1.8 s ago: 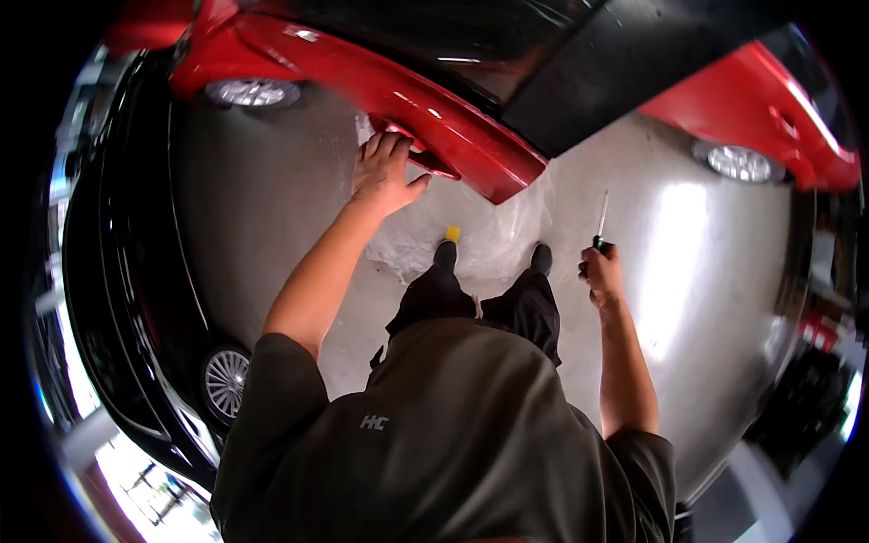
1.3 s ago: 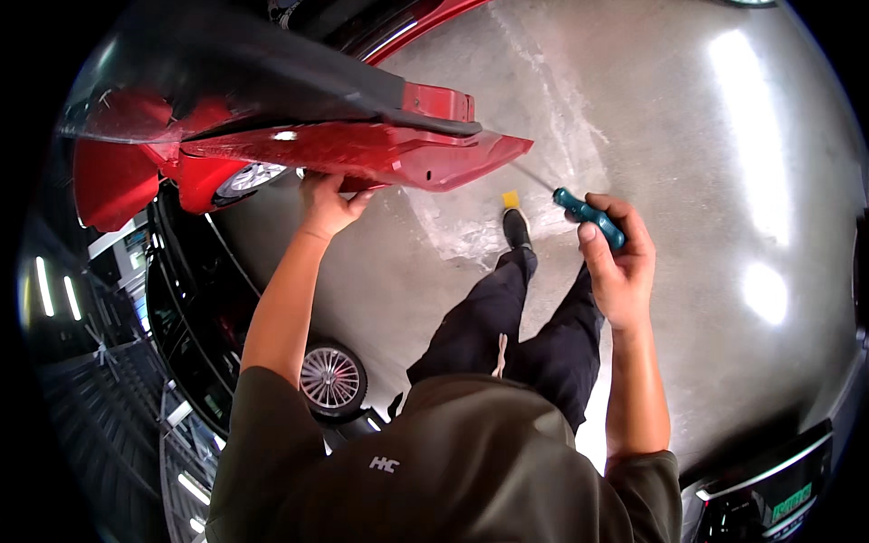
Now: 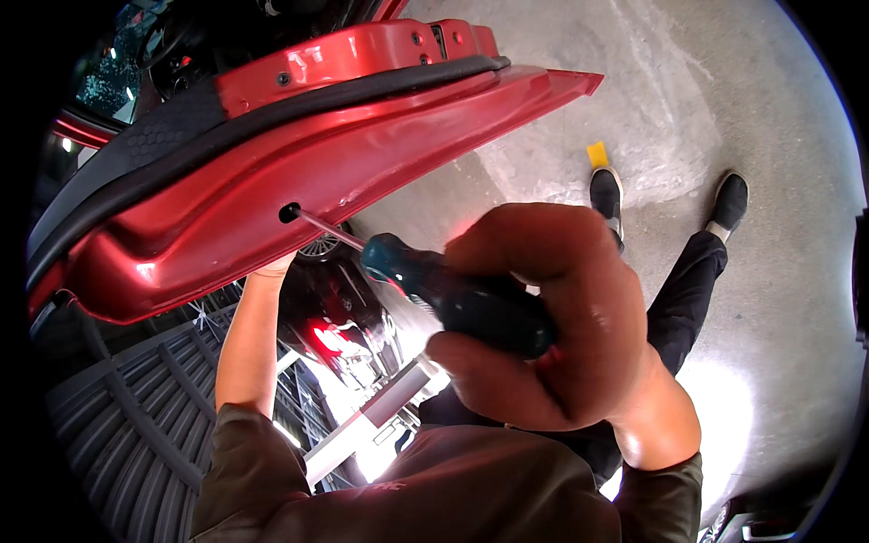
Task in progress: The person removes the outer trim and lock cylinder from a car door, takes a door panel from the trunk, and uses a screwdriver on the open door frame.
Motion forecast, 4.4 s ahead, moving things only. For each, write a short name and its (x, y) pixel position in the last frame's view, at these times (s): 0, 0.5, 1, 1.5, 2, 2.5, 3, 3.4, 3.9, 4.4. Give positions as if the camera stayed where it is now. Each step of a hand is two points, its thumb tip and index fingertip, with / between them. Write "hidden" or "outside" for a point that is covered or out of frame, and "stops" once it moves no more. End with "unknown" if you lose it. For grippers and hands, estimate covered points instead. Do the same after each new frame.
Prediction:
teal-handled screwdriver: (401, 266) (356, 258) (356, 245) (351, 239) (345, 218) (388, 195) (467, 156) (497, 138) (551, 117) (522, 110)
red car front door: (258, 147) (260, 145) (259, 145) (261, 147) (253, 140) (239, 125) (240, 114) (231, 108) (217, 127) (222, 110)
left hand: (255, 218)/(276, 184) (262, 218)/(276, 185) (269, 216)/(277, 185) (279, 215)/(280, 184) (323, 200)/(302, 169) (343, 186)/(328, 160) (348, 180)/(332, 144) (348, 177)/(342, 148) (328, 179)/(325, 159) (343, 179)/(337, 144)
right hand: (442, 356)/(461, 239) (395, 338)/(386, 246) (410, 326)/(395, 231) (392, 323)/(386, 218) (409, 280)/(364, 185) (419, 196)/(441, 157) (489, 139)/(500, 122) (518, 99)/(533, 65) (540, 56)/(557, 55) (543, 64)/(542, 46)

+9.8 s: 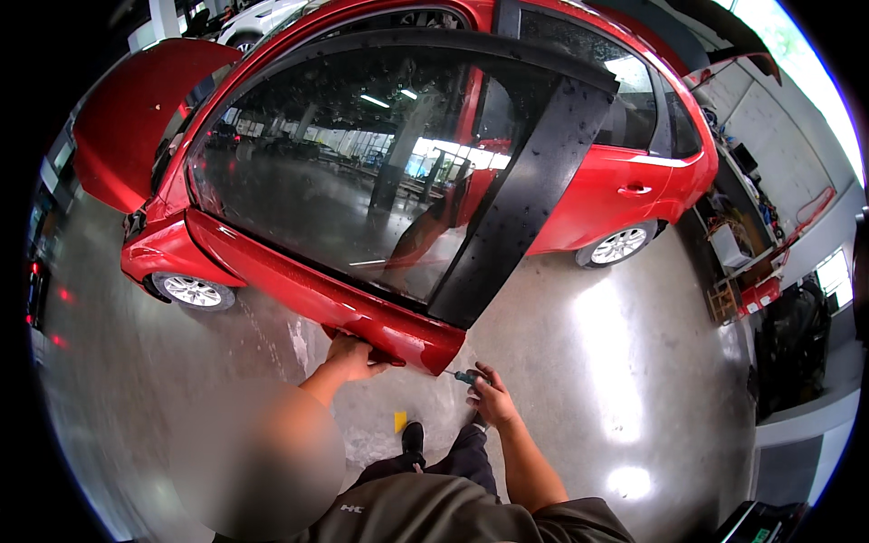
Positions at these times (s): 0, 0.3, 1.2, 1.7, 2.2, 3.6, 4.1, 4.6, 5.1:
red car front door: (326, 265) (308, 267) (299, 258) (305, 255) (306, 259) (336, 266) stops

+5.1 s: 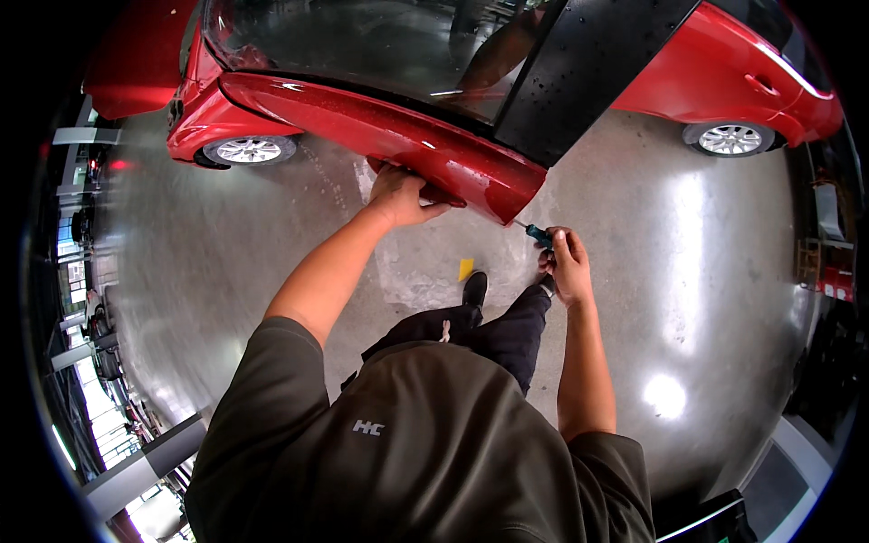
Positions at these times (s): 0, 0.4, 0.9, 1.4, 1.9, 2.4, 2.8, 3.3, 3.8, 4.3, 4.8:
red car front door: (380, 92) (385, 96) (432, 101) (433, 105) (431, 106) (427, 103) stops
left hand: (442, 207)/(429, 192) (443, 206)/(432, 188) (470, 232)/(425, 203) (505, 210)/(443, 201) stops
right hand: (553, 231)/(542, 229) (559, 230)/(549, 224) (571, 230)/(555, 224) (556, 232)/(542, 226) (555, 225)/(541, 235) (557, 226)/(540, 227) (563, 218)/(542, 220) (555, 220)/(542, 220) (562, 219)/(550, 214) (554, 225)/(548, 216) (551, 227)/(540, 230)

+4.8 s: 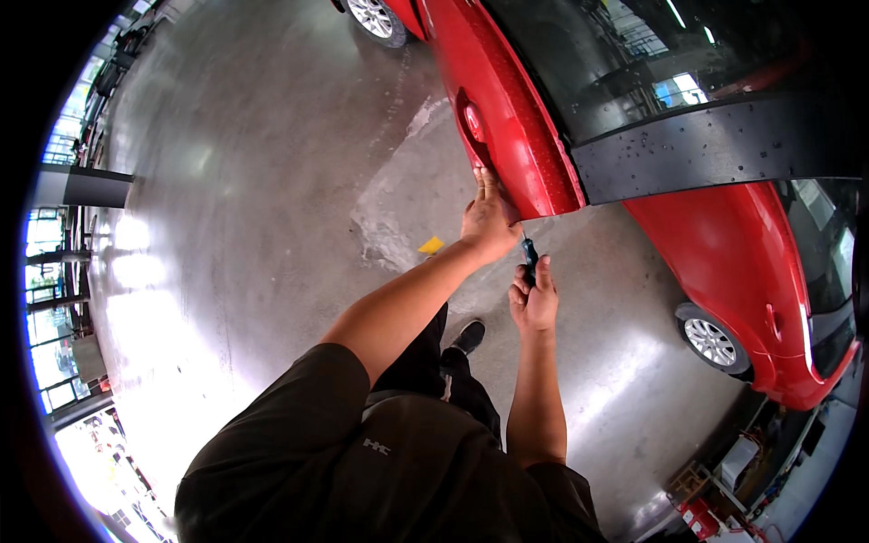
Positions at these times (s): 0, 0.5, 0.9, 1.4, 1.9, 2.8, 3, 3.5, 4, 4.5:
teal-handled screwdriver: (528, 252) (529, 254) (528, 249) (526, 249) (526, 248) (528, 247) (528, 246) (557, 339) (441, 291) (428, 227)
red car front door: (542, 92) (542, 92) (542, 93) (541, 94) (540, 93) (540, 93) (540, 92) (534, 75) (516, 59) (520, 54)
left hand: (515, 220)/(480, 167) (516, 223)/(483, 168) (515, 223)/(481, 168) (514, 224)/(481, 170) (514, 225)/(481, 170) (514, 225)/(482, 170) (515, 224)/(481, 170) (450, 160)/(460, 133) (459, 159)/(481, 152) (465, 153)/(474, 147)
right hand: (539, 260)/(528, 255) (548, 259)/(532, 256) (540, 259)/(534, 257) (533, 258)/(530, 253) (531, 256)/(525, 250) (531, 249)/(527, 243) (533, 247)/(526, 243) (549, 347)/(558, 334) (469, 287)/(457, 276) (460, 226)/(455, 223)

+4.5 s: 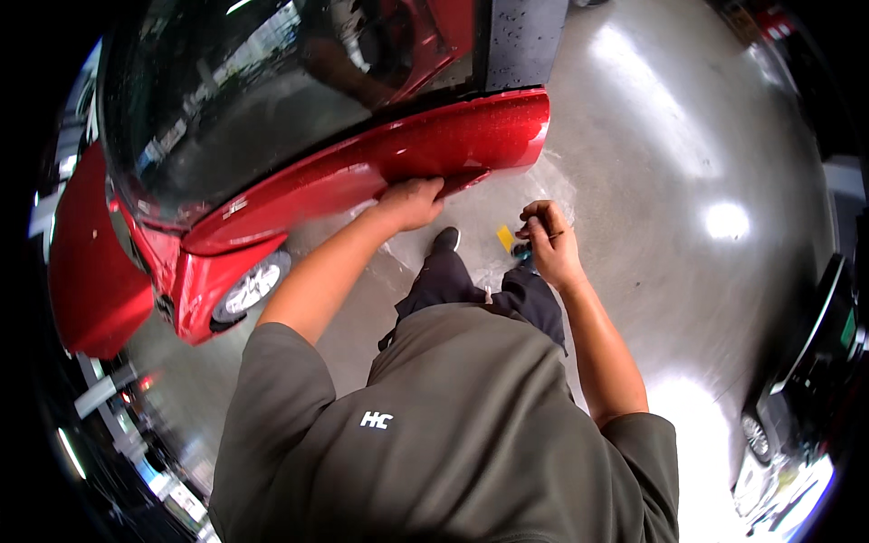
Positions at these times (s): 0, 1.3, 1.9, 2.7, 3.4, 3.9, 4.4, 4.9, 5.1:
teal-handled screwdriver: (527, 247) (472, 246) (573, 394) (718, 154) outside outside outside outside hidden
red car front door: (333, 138) (332, 140) (336, 132) (361, 95) (361, 95) (381, 46) (353, 84) (361, 304) (351, 314)
left hand: (442, 201)/(434, 191) (441, 199)/(439, 184) (439, 205)/(434, 187) (555, 196)/(543, 195) (630, 106)/(619, 107) unknown
right hand: (530, 215)/(524, 219) (471, 176)/(477, 184) (596, 344)/(590, 353) (716, 128)/(708, 128) outside outside outside (494, 14)/(497, 17) (450, 45)/(454, 45)

